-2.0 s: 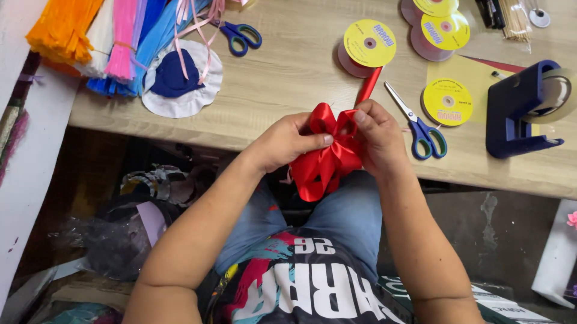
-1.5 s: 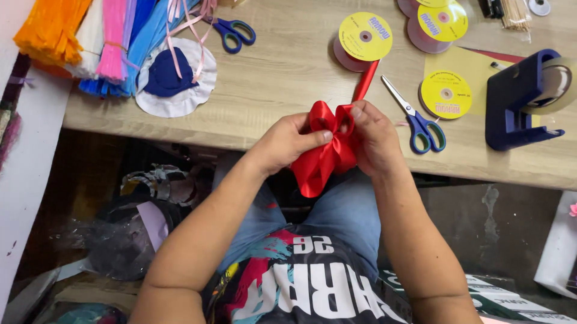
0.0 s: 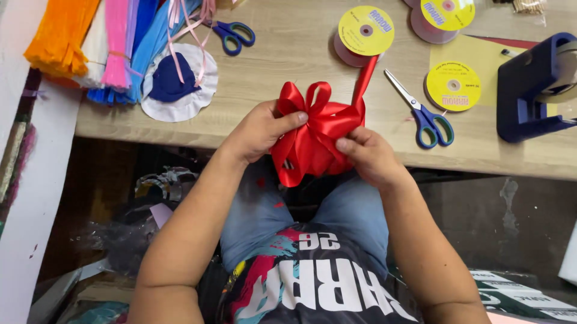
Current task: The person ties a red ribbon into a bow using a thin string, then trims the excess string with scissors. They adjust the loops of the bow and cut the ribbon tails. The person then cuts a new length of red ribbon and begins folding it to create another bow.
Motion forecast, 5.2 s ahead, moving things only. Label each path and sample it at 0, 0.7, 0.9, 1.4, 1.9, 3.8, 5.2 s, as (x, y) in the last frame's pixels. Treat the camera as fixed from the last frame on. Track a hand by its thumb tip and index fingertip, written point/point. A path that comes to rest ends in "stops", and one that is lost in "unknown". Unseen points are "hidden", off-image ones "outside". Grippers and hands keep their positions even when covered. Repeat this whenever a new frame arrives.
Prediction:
red ribbon bow: (316, 133) (321, 130) (318, 127) (314, 132) (292, 101) (373, 75) (365, 80)
left hand: (311, 121)/(311, 113) (326, 122)/(319, 119) (317, 112)/(313, 109) (310, 124)/(302, 118) (287, 94)/(280, 91) (373, 66)/(366, 44) (358, 70)/(345, 57)
right hand: (335, 141)/(327, 132) (354, 130)/(357, 124) (350, 149)/(350, 139) (354, 151)/(348, 152) (472, 184)/(456, 164) outside (419, 118)/(415, 78)

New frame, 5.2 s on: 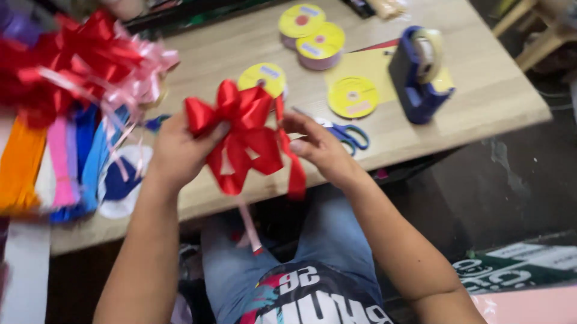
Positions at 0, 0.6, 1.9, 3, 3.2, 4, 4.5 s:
red ribbon bow: (236, 131) (233, 139) (220, 129) (202, 131) (202, 129) (197, 131) (183, 133)
large blue-handled scissors: (337, 131) (337, 131) (337, 131) (337, 130) (336, 124) (275, 142) (242, 152)
left hand: (227, 127)/(216, 120) (217, 129)/(215, 125) (226, 155)/(226, 160) (218, 174)/(203, 164) (221, 177)/(201, 167) (207, 181)/(194, 177) (174, 184)/(172, 177)
right hand: (288, 145)/(283, 113) (258, 146)/(252, 132) (236, 162)/(236, 159) (347, 147)/(355, 141) (349, 139)/(355, 138) (293, 165)/(291, 144) (264, 168)/(259, 143)

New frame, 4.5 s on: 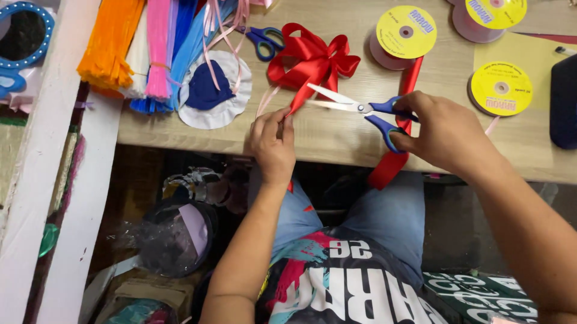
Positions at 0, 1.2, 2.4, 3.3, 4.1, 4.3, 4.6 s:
red ribbon bow: (312, 63) (305, 64) (313, 68) (319, 86) (333, 122) (344, 124) (363, 140)
large blue-handled scissors: (371, 110) (323, 91) (465, 64) (455, 110) stops
left hand: (286, 118)/(287, 110) (288, 120)/(286, 115) (264, 146)/(263, 146) (312, 65)/(301, 60) (321, 113)/(316, 105) (312, 106)/(316, 106) (318, 126)/(323, 83)
right hand: (395, 138)/(398, 107) (352, 98)/(345, 70) (479, 87)/(492, 79) (356, 91)/(369, 83) (349, 114)/(346, 80) (362, 118)/(356, 78) (373, 128)/(360, 89)

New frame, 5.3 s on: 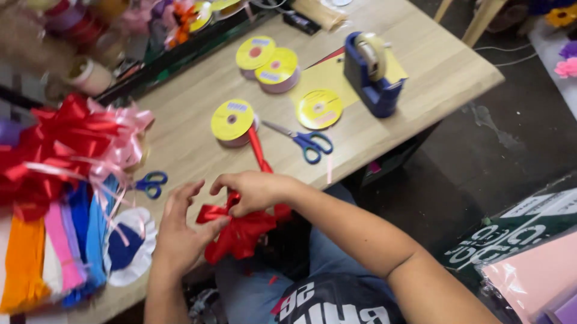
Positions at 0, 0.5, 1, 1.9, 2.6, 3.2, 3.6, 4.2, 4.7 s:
red ribbon bow: (236, 229) (256, 214) (268, 215) (231, 192) (234, 187) (232, 175) (203, 169) (165, 191) (65, 154)
left hand: (227, 221)/(204, 184) (236, 213)/(233, 196) (249, 214)/(250, 191) (213, 190)/(208, 197) (211, 184)/(203, 184) (213, 167)/(204, 173) (197, 164)/(190, 164) (150, 186)/(149, 173) (72, 171)/(26, 162)
right hand: (233, 215)/(213, 193) (252, 208)/(229, 172) (262, 203)/(242, 165) (282, 179)/(264, 149) (269, 186)/(263, 167) (276, 182)/(270, 161) (298, 160)/(294, 150) (305, 170)/(301, 166) (306, 171)/(301, 166)

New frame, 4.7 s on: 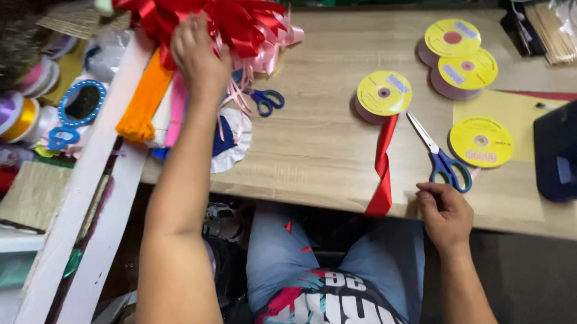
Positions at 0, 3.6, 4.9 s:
red ribbon bow: (230, 27) (302, 70) (302, 70)
red ribbon spool with yellow label: (382, 95) (403, 103) (406, 108)
length of red satin ribbon: (382, 166) (322, 189) hidden
left hand: (226, 47)/(203, 14) (286, 235)/(284, 219) unknown
right hand: (426, 193)/(423, 185) (388, 111)/(401, 99) (410, 105)/(410, 100)

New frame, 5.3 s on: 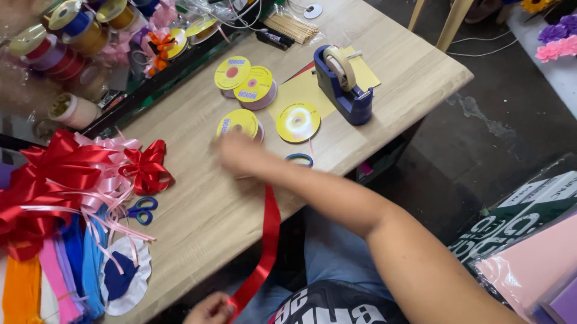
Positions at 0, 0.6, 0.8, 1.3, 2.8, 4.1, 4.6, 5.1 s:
large blue-handled scissors: (290, 164) (290, 164) (290, 164) (290, 164) (290, 164) (273, 170) (294, 156) (278, 227)
length of red satin ribbon: (269, 248) (227, 262) (238, 248) (253, 248) (243, 240) (247, 256) stops
left hand: (230, 301)/(229, 305) (155, 294)/(155, 301) (149, 294)/(149, 300) (156, 293)/(156, 302) (209, 225)/(206, 222) (215, 222)/(218, 219) (213, 227)/(218, 224) (226, 227)/(229, 224)
right hand: (214, 172)/(213, 157) (255, 237)/(260, 232) (275, 222)/(264, 213) (306, 223)/(303, 216) (222, 239)/(223, 235) (290, 170)/(291, 159) (310, 157)/(326, 153) (305, 248)/(297, 234)

